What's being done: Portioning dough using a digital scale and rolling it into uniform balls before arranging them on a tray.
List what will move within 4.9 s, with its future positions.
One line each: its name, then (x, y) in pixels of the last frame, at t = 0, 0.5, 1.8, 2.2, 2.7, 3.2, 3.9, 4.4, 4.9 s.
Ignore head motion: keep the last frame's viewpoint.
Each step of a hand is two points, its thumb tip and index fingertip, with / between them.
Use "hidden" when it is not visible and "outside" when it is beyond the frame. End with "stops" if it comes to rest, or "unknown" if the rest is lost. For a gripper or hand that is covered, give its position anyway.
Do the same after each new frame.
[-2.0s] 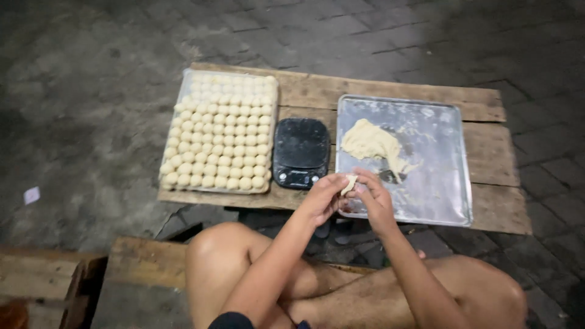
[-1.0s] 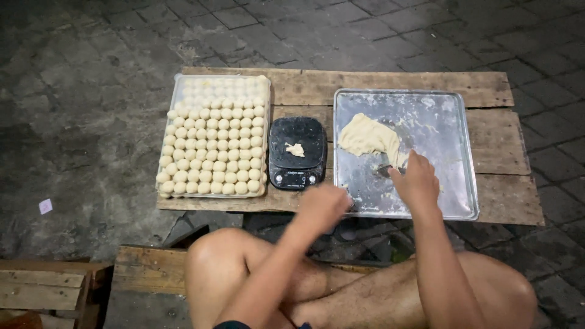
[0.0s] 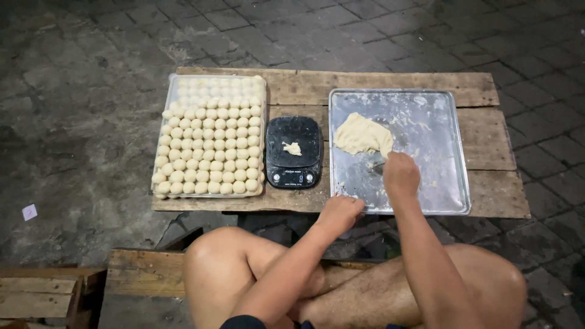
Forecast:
left hand: (356, 211)/(356, 208) (356, 205)/(357, 201) (357, 208)/(353, 203) (358, 206)/(354, 204) (357, 204)/(353, 203) (298, 146)/(296, 142) (355, 285)/(352, 241) outside/(364, 294) (316, 295)/(352, 256)
right hand: (389, 160)/(391, 156) (387, 185)/(388, 179) (346, 148)/(355, 128) (380, 162)/(389, 154) (383, 166)/(389, 162) (360, 197)/(361, 187) (356, 297)/(360, 243) outside/(351, 327) outside/(327, 298)

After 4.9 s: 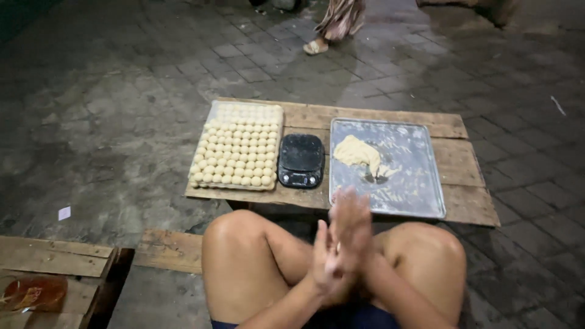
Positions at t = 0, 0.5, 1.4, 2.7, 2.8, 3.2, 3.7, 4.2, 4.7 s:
small dough piece: hidden hidden hidden (323, 199) (326, 197) (332, 184) (336, 179) hidden hidden
left hand: (324, 223)/(349, 204) (309, 165)/(337, 157) (310, 168)/(335, 162) (306, 172)/(324, 177) (305, 169)/(326, 174) (319, 163)/(333, 169) (332, 172)/(333, 174) (241, 122)/(235, 119) (236, 117)/(235, 120)
right hand: (324, 270)/(331, 211) (320, 208)/(323, 160) (320, 184)/(329, 150) (328, 179)/(332, 157) (324, 188)/(326, 168) (325, 181)/(328, 170) (329, 175)/(330, 165) (323, 170)/(330, 151) (320, 163)/(324, 147)

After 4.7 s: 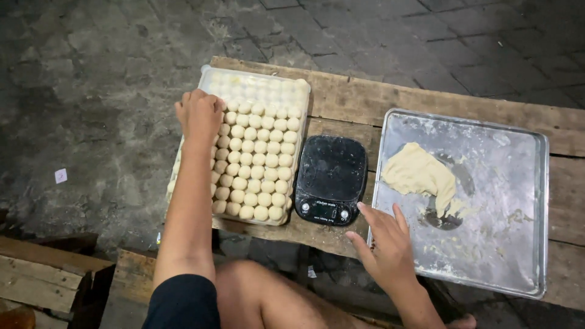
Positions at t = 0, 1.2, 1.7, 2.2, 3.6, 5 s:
left hand: (217, 101)/(216, 105) (398, 293)/(393, 281) (399, 291)/(390, 283) (400, 290)/(389, 285) (401, 290)/(390, 285) (405, 294)/(393, 286)
right hand: (349, 235)/(361, 207) (429, 232)/(459, 222) (469, 232)/(469, 212) (462, 252)/(467, 220) (461, 234)/(470, 217) (439, 227)/(448, 225)

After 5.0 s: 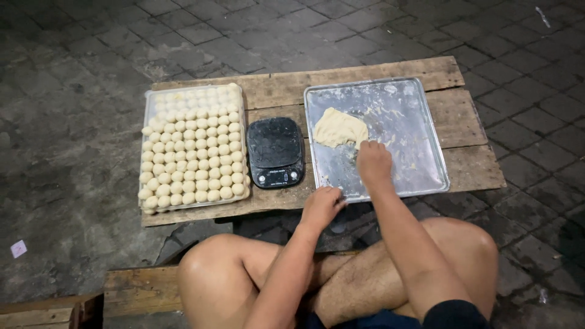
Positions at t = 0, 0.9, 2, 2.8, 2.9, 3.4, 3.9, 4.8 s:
small dough piece: hidden hidden (313, 168) (271, 142) (271, 142) (271, 142) (279, 149) hidden
left hand: (345, 203)/(336, 201) (343, 205)/(334, 201) (309, 168)/(307, 169) (268, 153)/(268, 147) (267, 163)/(269, 163) (265, 143)/(259, 137) (283, 149)/(278, 144) (307, 195)/(339, 186)
right hand: (360, 154)/(365, 150) (360, 164)/(360, 166) (315, 180)/(318, 161) (350, 146)/(352, 138) (351, 146)/(354, 141) (359, 138)/(357, 147) (336, 150)/(337, 146) (341, 212)/(343, 165)

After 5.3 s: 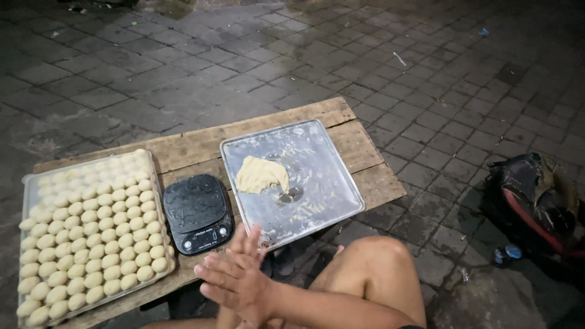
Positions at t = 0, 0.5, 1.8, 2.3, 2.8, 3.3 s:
small dough piece: hidden hidden (222, 260) (223, 248) hidden hidden
left hand: (221, 260)/(247, 241) (215, 259)/(249, 246) (184, 245)/(219, 233) (218, 245)/(222, 241) (69, 215)/(64, 216) (40, 186)/(40, 190)
right hand: (220, 312)/(204, 275) (236, 296)/(225, 240) (216, 276)/(207, 259) (214, 259)/(209, 239) (206, 256)/(205, 221) (200, 257)/(194, 227)

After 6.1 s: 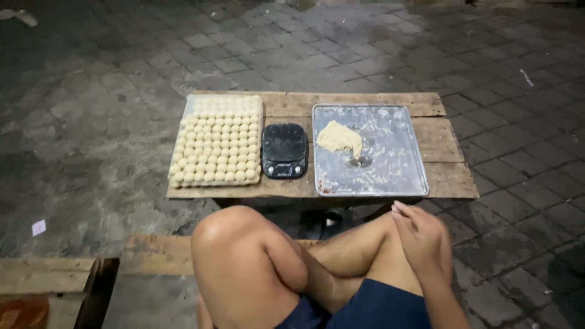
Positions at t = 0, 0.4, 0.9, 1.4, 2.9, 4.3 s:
small dough piece: hidden hidden hidden hidden (349, 150) (293, 134)
right hand: (396, 216)/(397, 205) (359, 163)/(374, 153) (362, 149)/(362, 144) (359, 147)/(360, 145) (353, 163)/(353, 159) (328, 171)/(336, 164)

